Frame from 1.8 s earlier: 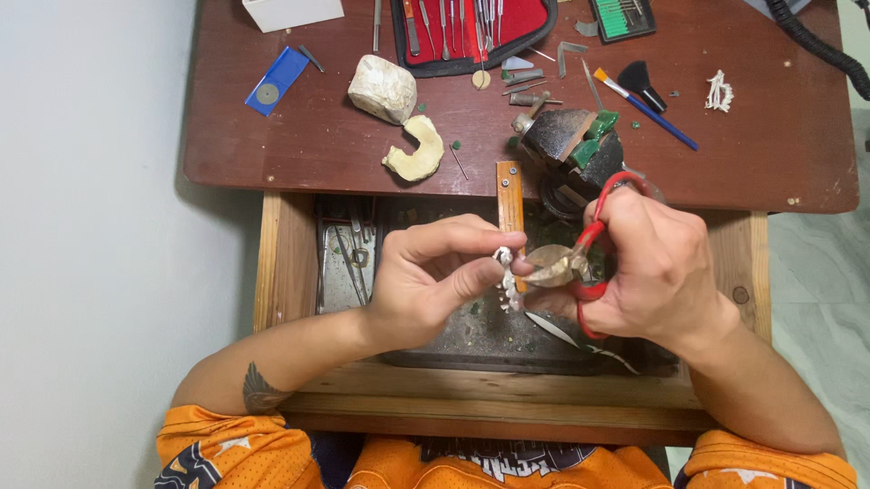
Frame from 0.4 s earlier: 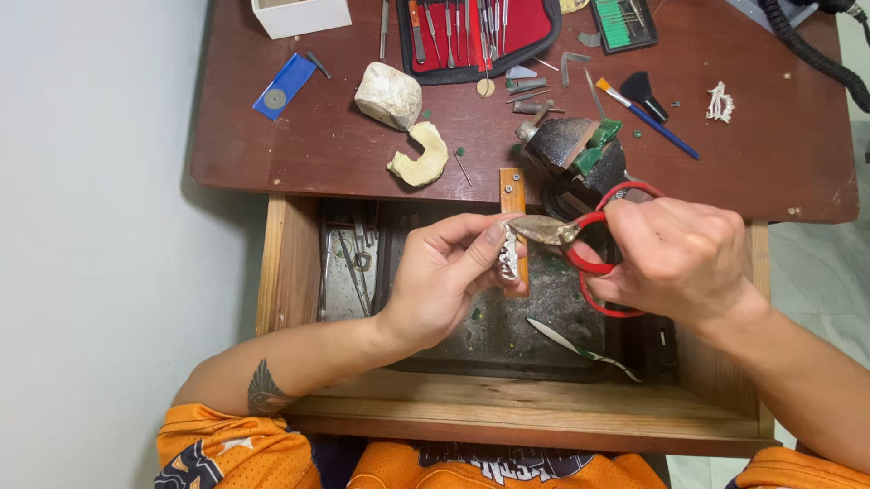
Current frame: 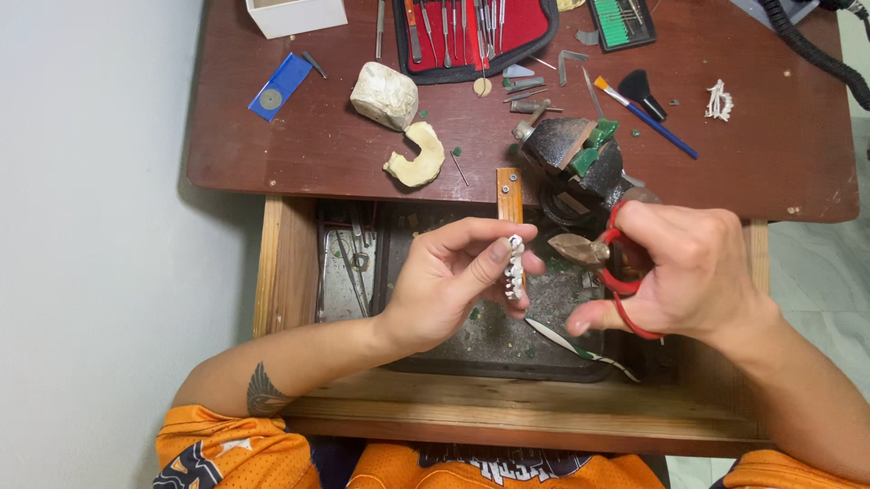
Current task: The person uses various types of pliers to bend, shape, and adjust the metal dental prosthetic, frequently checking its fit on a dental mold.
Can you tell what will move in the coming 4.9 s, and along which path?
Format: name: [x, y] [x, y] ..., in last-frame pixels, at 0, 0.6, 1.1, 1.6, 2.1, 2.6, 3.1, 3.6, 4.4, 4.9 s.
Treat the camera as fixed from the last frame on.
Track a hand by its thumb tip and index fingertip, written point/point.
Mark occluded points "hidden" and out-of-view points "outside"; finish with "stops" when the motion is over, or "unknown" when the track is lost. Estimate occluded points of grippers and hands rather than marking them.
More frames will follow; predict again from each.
silver metal dental prosthetic: [515, 268] [529, 285] [541, 290] [533, 276] [540, 280] [558, 295] [560, 308] [558, 321] hidden hidden
red-handled metal shears: [608, 255] [697, 256] [684, 252] [678, 241] [791, 70] [775, 70] [766, 73] stops
branched silver metal casting scrap: [718, 101] [718, 101] [718, 101] [718, 101] [718, 101] [718, 101] [718, 101] [721, 104] outside outside
left hand: [506, 251]/[531, 232] [522, 310]/[511, 283] [537, 317]/[528, 295] [522, 286]/[527, 234] [522, 281]/[526, 256] [534, 301]/[527, 284] [540, 322]/[531, 304] [539, 331]/[537, 319] [501, 308]/[516, 321] [512, 309]/[518, 321]
right hand: [566, 333]/[630, 250] [573, 297]/[608, 271] [558, 297]/[594, 268] [592, 295]/[598, 238] [761, 92]/[790, 76] [740, 94]/[786, 70] [732, 97]/[775, 74] [708, 87]/[733, 85] outside outside

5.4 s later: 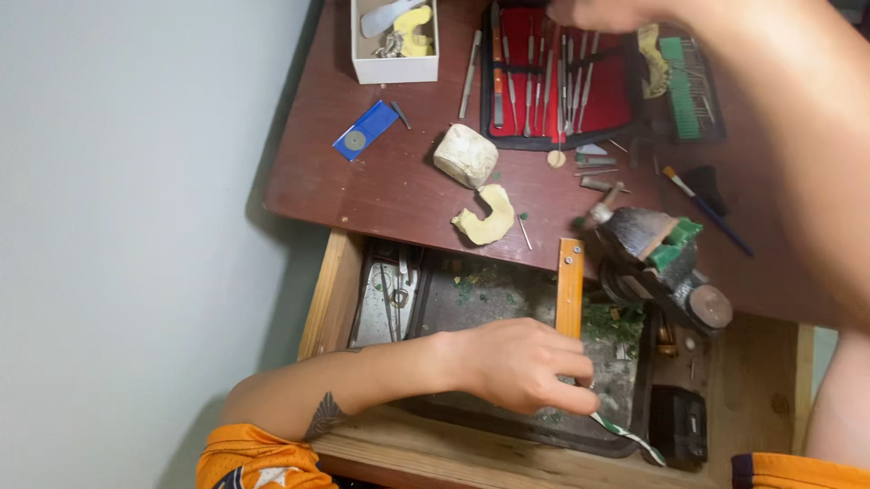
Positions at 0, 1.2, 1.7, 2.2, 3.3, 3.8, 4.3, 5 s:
silver metal dental prosthetic: hidden hidden [596, 318] [607, 352] [615, 362] [599, 337] [594, 333] [610, 359]
yellow dental mold with teeth: hidden hidden hidden [676, 386] [650, 377] [635, 356] [626, 351] [671, 383]
left hand: [565, 377]/[579, 399] [605, 360]/[615, 344] [581, 320]/[587, 291] [594, 366]/[593, 333] [605, 380]/[603, 362] [588, 342]/[583, 315] [586, 337]/[578, 313] [605, 376]/[602, 346]
right hand: [593, 29]/[593, 40] [663, 57]/[638, 24] [814, 69]/outside [637, 409]/[677, 352] [628, 393]/[657, 349] [632, 377]/[633, 315] [620, 375]/[626, 315] [646, 390]/[662, 352]

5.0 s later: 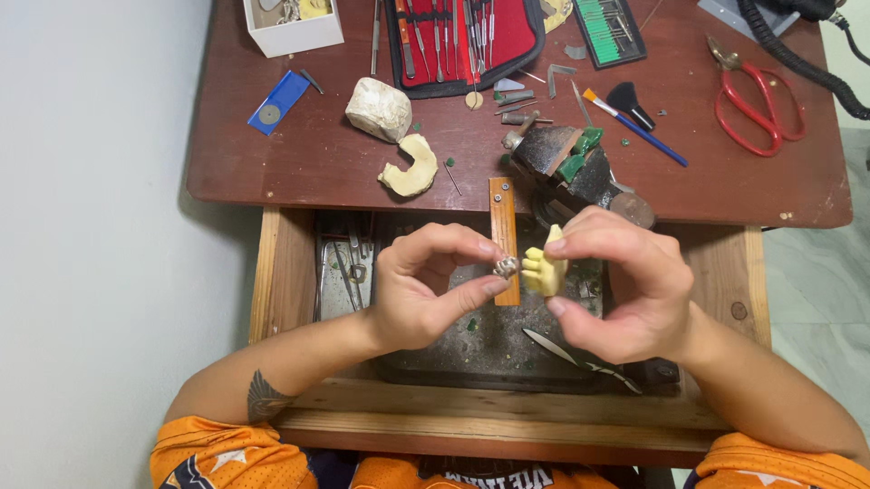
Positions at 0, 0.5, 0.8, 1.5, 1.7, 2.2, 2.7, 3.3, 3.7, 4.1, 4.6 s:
silver metal dental prosthetic: [506, 268] [519, 292] [513, 292] [526, 307] [525, 309] [508, 252] [515, 262] [515, 264] [516, 260] [515, 260] [529, 285]
yellow dental mold with teeth: [544, 269] [558, 274] [556, 275] [555, 278] [554, 280] [573, 243] [539, 267] [532, 272] [531, 271] [541, 273] [586, 300]
left hand: [505, 286]/[495, 255] [499, 298]/[510, 287] [505, 291]/[511, 271] [517, 302]/[520, 291] [516, 303]/[520, 292] [501, 272]/[489, 241] [506, 273]/[500, 245] [511, 279]/[507, 251] [507, 266]/[507, 243] [507, 278]/[505, 254] [524, 303]/[524, 293]
right hand: [547, 292]/[552, 250] [520, 305]/[533, 278] [518, 303]/[524, 278] [528, 314]/[530, 300] [527, 315]/[530, 304] [566, 256]/[544, 233] [557, 279]/[556, 243] [550, 283]/[551, 258] [547, 283]/[551, 258] [551, 283]/[560, 261] [536, 282]/[528, 266]

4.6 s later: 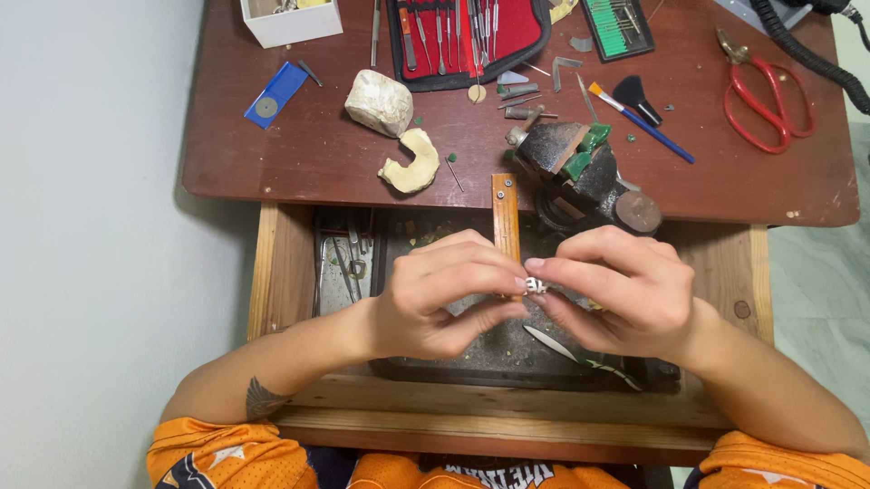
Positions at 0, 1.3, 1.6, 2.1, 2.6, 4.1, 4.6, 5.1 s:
silver metal dental prosthetic: [534, 285] [535, 293] [542, 299] [547, 305] [541, 304] hidden [528, 332] [525, 337]
yellow dental mold with teeth: [593, 302] [571, 313] [588, 313] hidden hidden [590, 319] hidden hidden
left hand: [530, 304]/[530, 295] [513, 301]/[528, 309] [516, 309]/[529, 317] [518, 316]/[531, 324] [516, 308]/[527, 317] [509, 321]/[540, 311] [510, 360]/[530, 346] [515, 353]/[519, 350]
right hand: [541, 282]/[533, 266] [543, 294]/[541, 284] [545, 301]/[538, 292] [546, 303]/[529, 306] [538, 302]/[527, 308] [540, 306]/[540, 304] [529, 322]/[529, 330] [532, 329]/[535, 331]

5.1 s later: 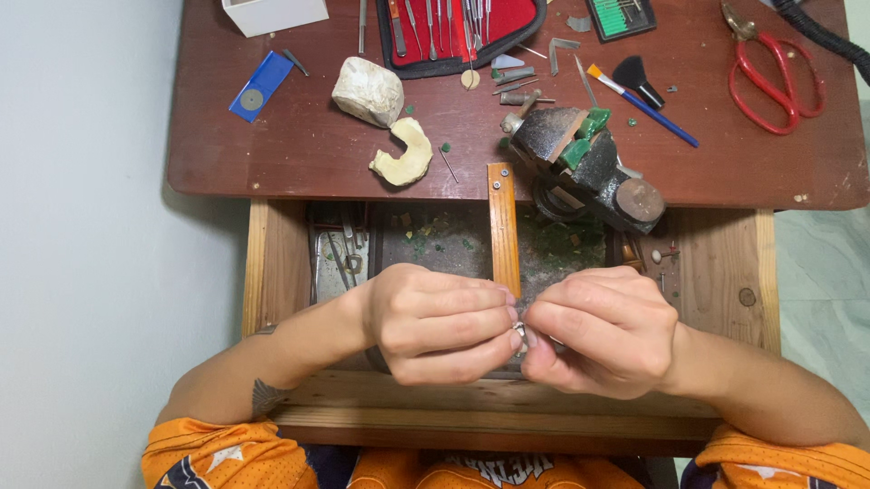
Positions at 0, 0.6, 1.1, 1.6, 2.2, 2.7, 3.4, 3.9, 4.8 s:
silver metal dental prosthetic: [521, 336] [513, 320] [539, 296] [518, 272] [532, 267] [519, 260] [516, 260] [522, 266] [526, 268]
yellow dental mold with teeth: hidden [596, 316] [602, 295] [592, 263] [594, 281] [554, 253] [547, 264] [545, 268] [547, 277]
left hand: [511, 354]/[515, 349] [499, 348]/[507, 354] [510, 319]/[527, 335] [503, 285]/[494, 235] [512, 287]/[516, 263] [513, 293]/[499, 247] [506, 275]/[499, 250] [512, 274]/[512, 248] [515, 284]/[514, 258]
right hand: [528, 327]/[532, 328] [531, 320]/[524, 309] [540, 293]/[535, 297] [617, 301]/[592, 211] [533, 277]/[539, 281] [573, 280]/[577, 176] [560, 294]/[573, 238] [552, 298]/[566, 221] [554, 304]/[567, 232]

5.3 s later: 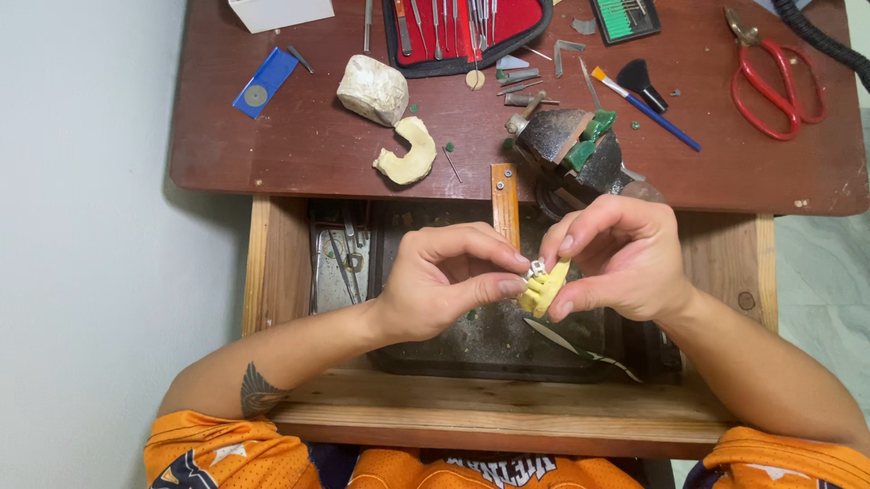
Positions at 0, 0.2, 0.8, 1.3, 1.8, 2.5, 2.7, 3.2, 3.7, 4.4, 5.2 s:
silver metal dental prosthetic: [534, 270] [534, 268] [526, 261] [516, 255] [512, 240] [507, 239] [511, 247] [518, 275] [514, 275] [521, 249] [500, 215]
yellow dental mold with teeth: [545, 289] [545, 286] [547, 266] [537, 253] [529, 236] [529, 234] [531, 239] [538, 262] [535, 261] [545, 254] [513, 232]
left hand: [520, 284]/[521, 264] [521, 284]/[522, 261] [526, 295]/[521, 249] [508, 264]/[503, 230] [508, 254]/[502, 219] [510, 264]/[496, 226] [513, 276]/[497, 236] [511, 292]/[508, 278] [512, 296]/[503, 257] [516, 273]/[517, 241] [496, 253]/[509, 201]
right hand: [552, 315]/[567, 254] [557, 308]/[567, 248] [555, 281]/[565, 226] [552, 250]/[552, 226] [548, 263]/[558, 239] [552, 266]/[559, 234] [549, 273]/[555, 233] [546, 297]/[558, 268] [546, 295]/[555, 261] [546, 284]/[591, 219] [613, 131]/[623, 131]

